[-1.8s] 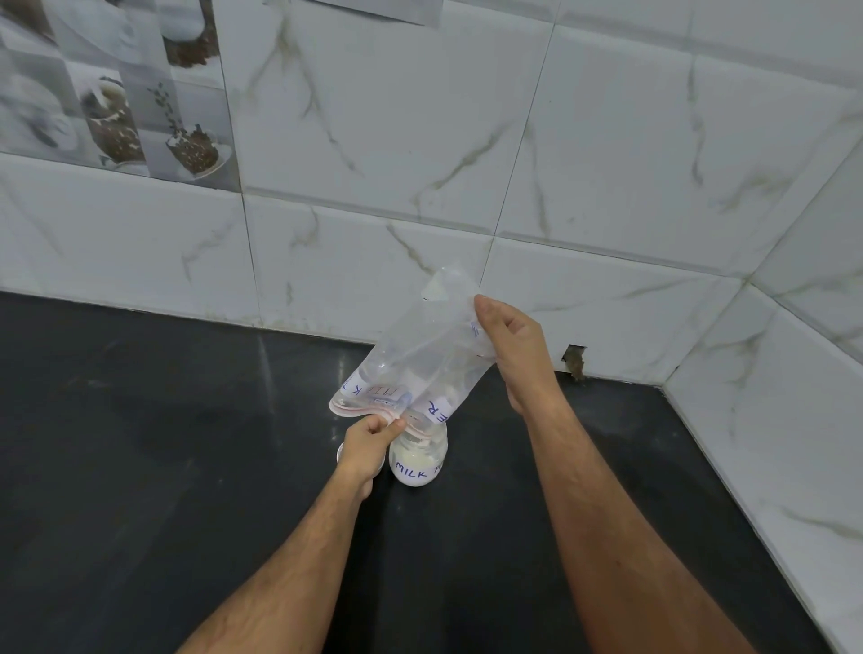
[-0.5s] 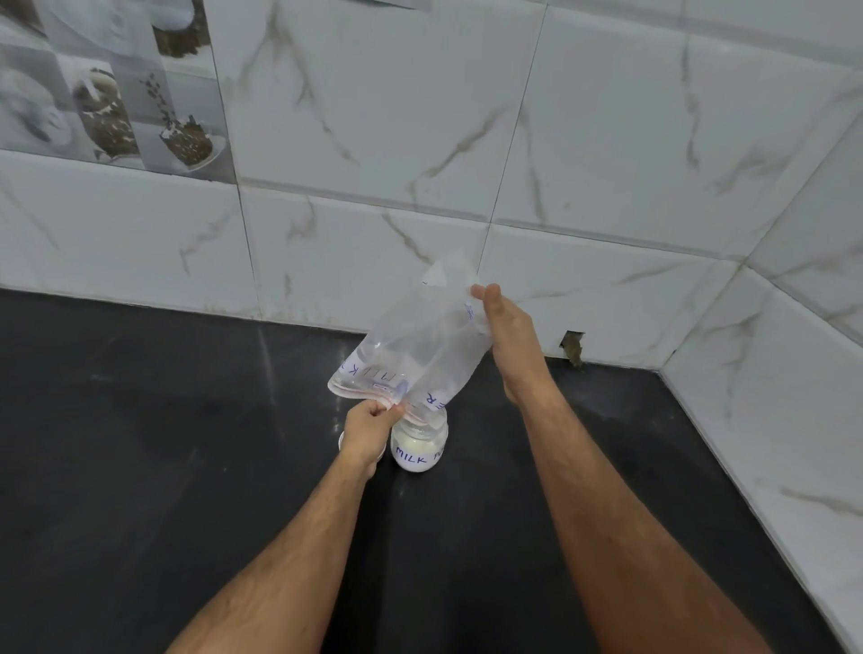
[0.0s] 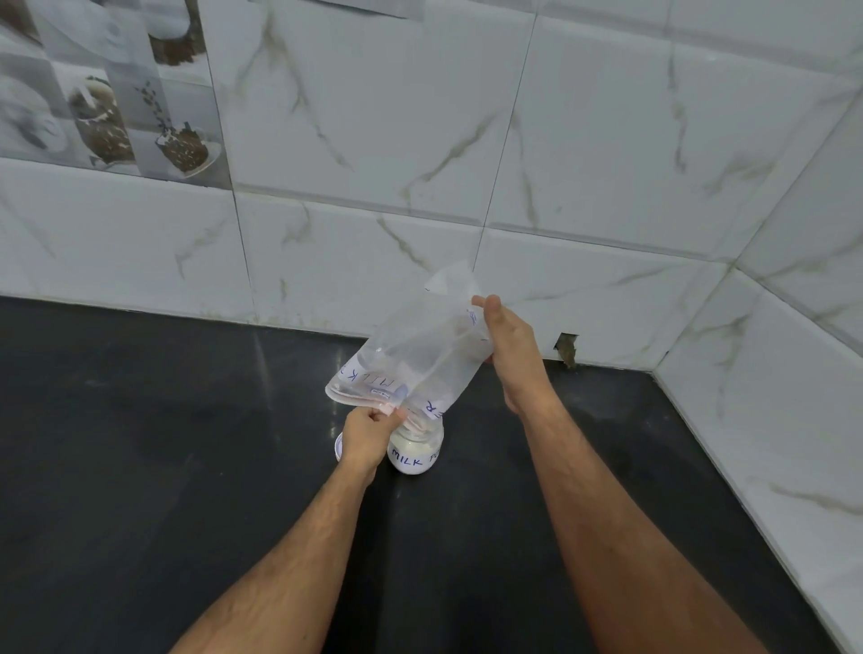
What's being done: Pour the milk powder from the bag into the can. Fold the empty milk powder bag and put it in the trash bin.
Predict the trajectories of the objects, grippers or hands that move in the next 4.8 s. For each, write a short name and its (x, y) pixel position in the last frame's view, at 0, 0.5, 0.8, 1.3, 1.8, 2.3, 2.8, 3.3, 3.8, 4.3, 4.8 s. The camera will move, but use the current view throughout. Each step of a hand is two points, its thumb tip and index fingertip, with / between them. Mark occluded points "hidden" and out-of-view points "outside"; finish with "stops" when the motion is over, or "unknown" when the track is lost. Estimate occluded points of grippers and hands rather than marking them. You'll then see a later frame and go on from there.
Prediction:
clear zip bag labelled MILK POWDER: (418, 347) (424, 347) (434, 348) (474, 351) (497, 358) (498, 366) (513, 379) (539, 361) (555, 372) (595, 413) (724, 555)
left hand: (405, 410)/(395, 427) (407, 409)/(387, 423) (412, 408)/(389, 422) (422, 374)/(414, 376) (449, 334)/(442, 331) (481, 340)/(468, 329) (440, 304)/(445, 328) (463, 336)/(469, 350) (478, 325)/(485, 332) (525, 386)/(531, 371) (634, 483)/(644, 502)
right hand: (483, 287)/(452, 300) (498, 290)/(466, 300) (517, 292)/(484, 307) (611, 325)/(554, 324) (618, 393)/(600, 403) (500, 370)/(501, 368) (568, 345)/(563, 352) (620, 328)/(620, 333) (632, 367)/(640, 342) (678, 423)/(673, 397) (856, 544)/(854, 527)

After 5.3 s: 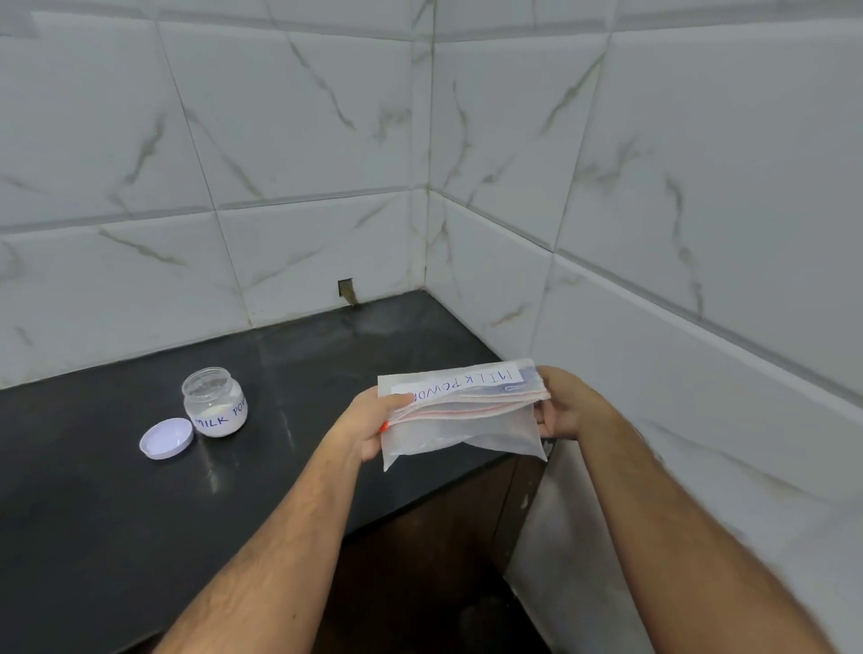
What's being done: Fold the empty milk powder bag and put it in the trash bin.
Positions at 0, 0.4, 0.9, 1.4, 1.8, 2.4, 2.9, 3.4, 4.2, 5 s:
clear zip bag labelled MILK POWDER: (462, 409) (454, 424) (421, 425) (448, 458) (540, 533) (620, 623) outside outside outside outside
left hand: (414, 403)/(417, 393) (402, 397)/(411, 402) (396, 441)/(398, 452) (427, 469)/(434, 465) (463, 485)/(468, 514) (608, 638)/(587, 613) outside outside outside (532, 523)/(511, 476)
right hand: (518, 377)/(504, 388) (512, 403)/(507, 405) (503, 413)/(498, 411) (542, 448)/(537, 457) (595, 574)/(599, 549) outside outside outside outside (552, 510)/(569, 472)

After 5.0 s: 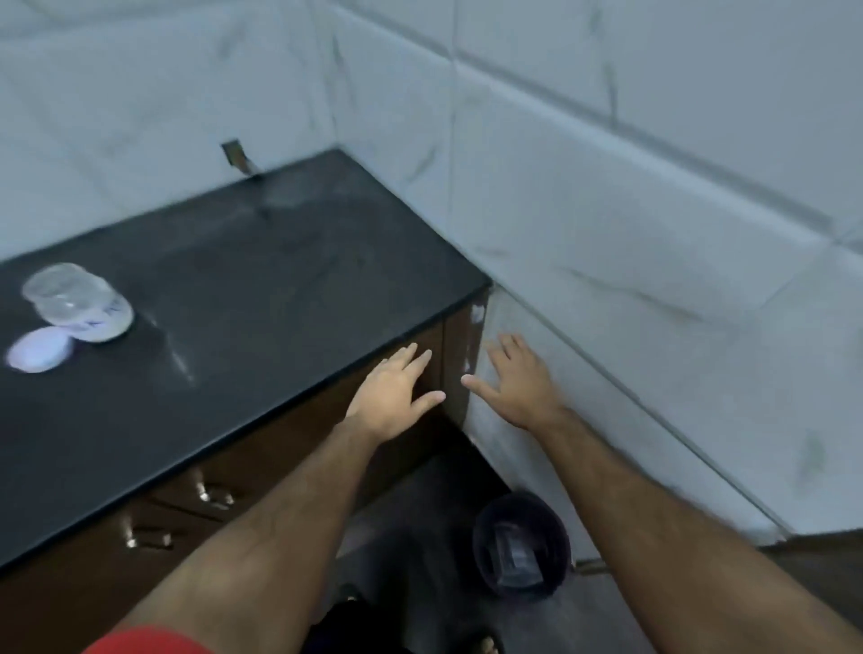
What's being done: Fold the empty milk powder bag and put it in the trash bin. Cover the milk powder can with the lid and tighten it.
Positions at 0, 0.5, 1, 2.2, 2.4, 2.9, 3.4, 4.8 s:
small clear labelled jar: (81, 303) (81, 303) (81, 303) (73, 299) (62, 295) (65, 272) (36, 273) outside
round pale lavender lid: (40, 349) (40, 349) (40, 349) (52, 342) (55, 342) outside outside outside
left hand: (441, 387)/(425, 345) (206, 315)/(179, 265) (28, 331)/outside (68, 361)/(40, 320) (67, 358)/(43, 320) outside outside outside
right hand: (464, 372)/(488, 334) (248, 294)/(285, 245) (111, 310)/(128, 258) (59, 335)/(98, 290) (48, 328)/(79, 287) (52, 298)/(84, 258) (15, 296)/(57, 255) outside/(6, 239)

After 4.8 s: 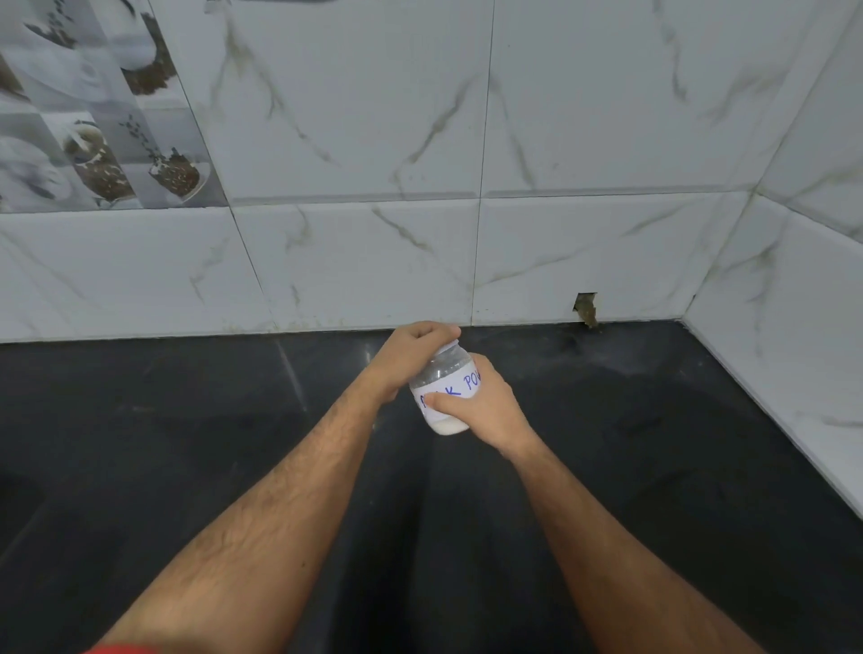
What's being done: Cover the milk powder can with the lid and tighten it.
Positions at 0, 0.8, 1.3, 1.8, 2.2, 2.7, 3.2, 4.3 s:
small clear labelled jar: (446, 390) (454, 383) (469, 377) (458, 387) (451, 389) (459, 410) (485, 440) (518, 384)
round pale lavender lid: (440, 342) (447, 335) (465, 336) (461, 338) (456, 340) (461, 370) (487, 410) (512, 366)
left hand: (460, 331)/(459, 349) (473, 327)/(437, 312) (464, 327)/(437, 314) (483, 345)/(468, 325) (475, 348)/(462, 330) (415, 363)/(433, 378) (464, 425)/(468, 415) (495, 382)/(487, 362)
right hand: (427, 398)/(448, 365) (426, 393)/(463, 352) (440, 388)/(484, 349) (435, 401)/(464, 358) (431, 401)/(456, 360) (441, 429)/(477, 382) (477, 466)/(498, 416) (527, 410)/(523, 366)

